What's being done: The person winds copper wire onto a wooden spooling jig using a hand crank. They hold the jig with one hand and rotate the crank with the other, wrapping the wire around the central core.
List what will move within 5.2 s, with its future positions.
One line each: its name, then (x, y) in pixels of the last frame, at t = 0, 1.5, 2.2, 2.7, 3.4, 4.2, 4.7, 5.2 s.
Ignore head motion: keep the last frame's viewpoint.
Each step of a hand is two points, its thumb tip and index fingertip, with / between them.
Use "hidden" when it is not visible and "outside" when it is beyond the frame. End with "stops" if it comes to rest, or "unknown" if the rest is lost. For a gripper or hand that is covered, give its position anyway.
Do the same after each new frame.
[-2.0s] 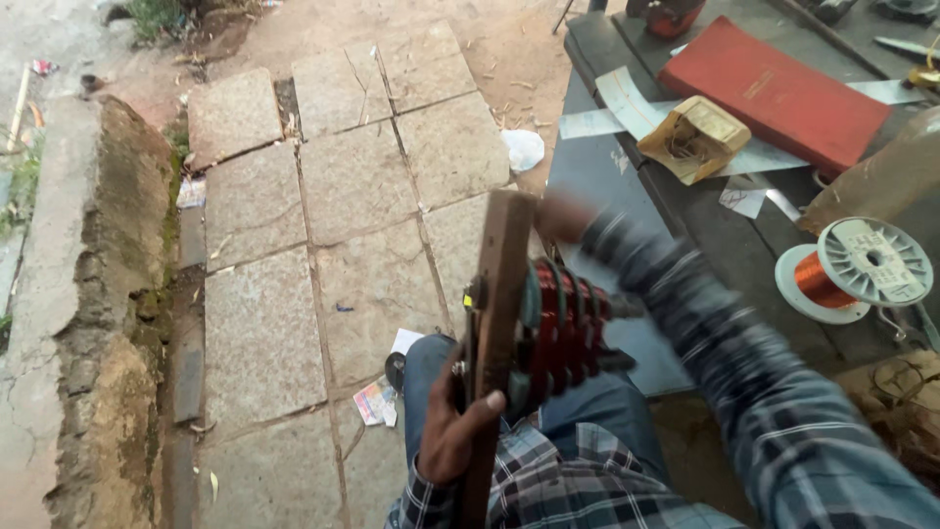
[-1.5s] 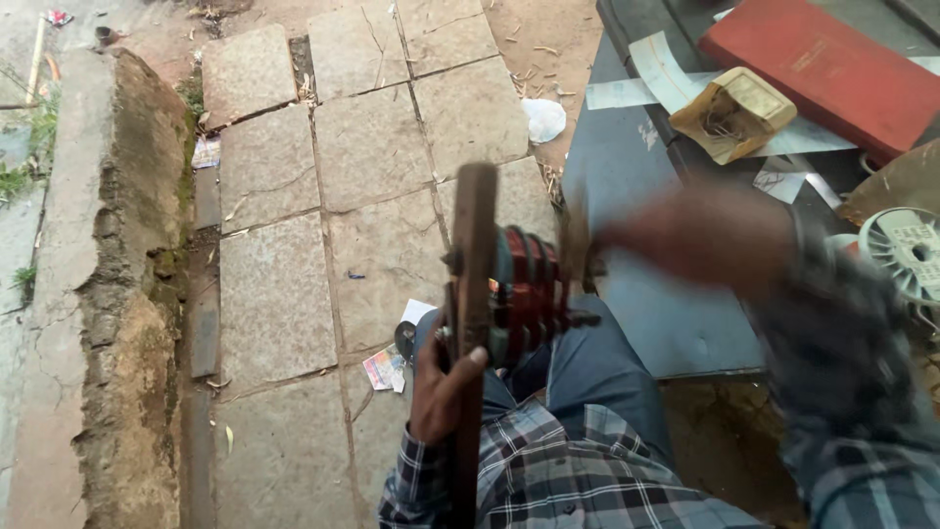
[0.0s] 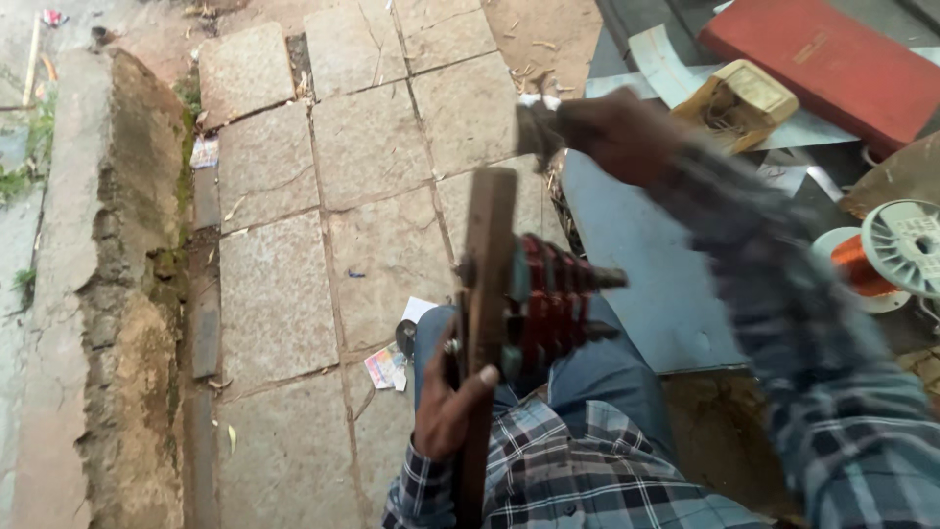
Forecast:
wooden winding jig with copper coils: (507, 309) (512, 320) (496, 299) (437, 300) (456, 311) (457, 304) (477, 306) (428, 298)
small brown cloth scrap: (539, 128) (566, 110) (503, 421) (452, 398) (490, 429) (491, 428) (492, 428) (501, 514)
left hand: (490, 372)/(470, 309) (493, 382)/(472, 318) (486, 344)/(470, 309) (433, 338)/(416, 303) (450, 338)/(443, 320) (439, 366)/(424, 309) (468, 341)/(451, 304) (426, 346)/(402, 301)
right hand: (559, 133)/(557, 136) (590, 125)/(567, 129) (525, 433)/(529, 426) (468, 419)/(477, 414) (517, 454)/(513, 446) (477, 340)/(465, 343) (533, 441)/(528, 432) outside

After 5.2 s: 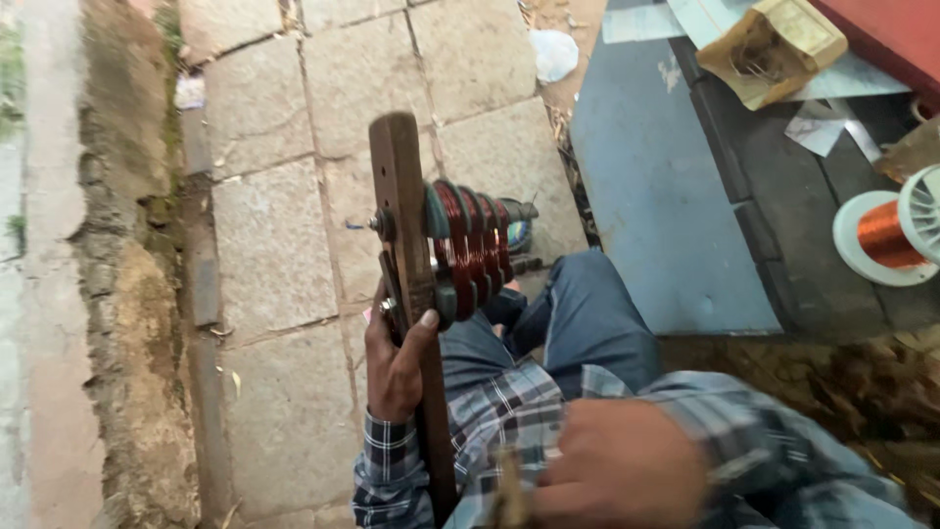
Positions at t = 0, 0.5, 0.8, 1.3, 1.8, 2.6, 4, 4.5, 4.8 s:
wooden winding jig with copper coils: (433, 262) (502, 280) (439, 263) (457, 241) (497, 274) (515, 261) (422, 261) (453, 263) (460, 257)
small brown cloth scrap: (510, 489) (506, 46) (520, 403) (572, 490) (572, 452) (572, 401) (481, 457) (583, 125) (564, 97)
left hand: (432, 313)/(405, 263) (479, 359)/(460, 280) (440, 323)/(417, 266) (460, 299)/(434, 254) (475, 357)/(452, 267) (506, 319)/(471, 259) (425, 309)/(397, 265) (447, 321)/(423, 260) (442, 332)/(424, 259)
right hand: outside/(563, 507) (528, 165)/(513, 158) (534, 416)/(529, 415) outside/(648, 499) (531, 245)/(521, 226) (633, 425)/(617, 402) (535, 482)/(520, 458) (637, 170)/(620, 154) (469, 296)/(467, 293)

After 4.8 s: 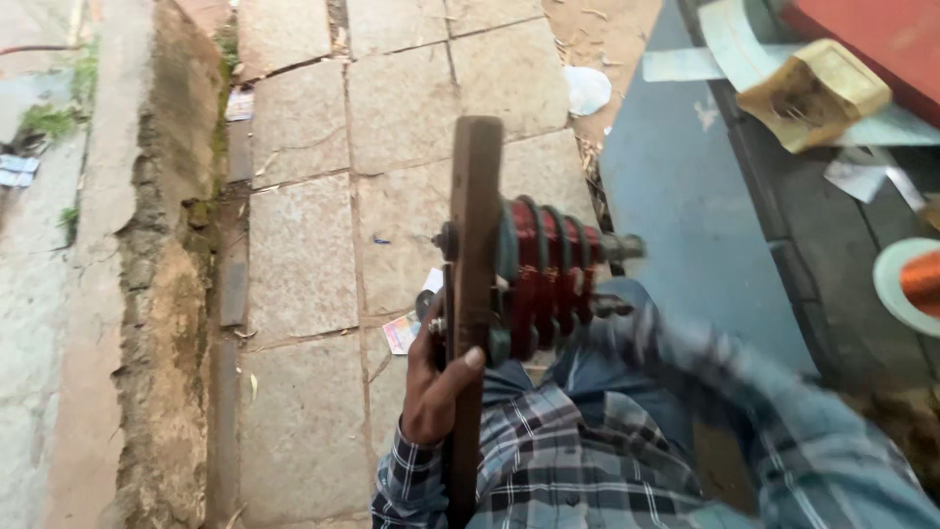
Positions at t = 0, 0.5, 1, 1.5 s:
wooden winding jig with copper coils: (496, 282) (511, 301) (490, 284) (490, 264)
small brown cloth scrap: (610, 139) (583, 100) (619, 265) (584, 447)
left hand: (475, 354)/(460, 282) (494, 360)/(471, 295) (484, 335)/(461, 279) (482, 319)/(467, 269)
right hand: (497, 322)/(494, 318) (608, 109)/(594, 107) (673, 293)/(658, 284) (637, 455)/(619, 443)

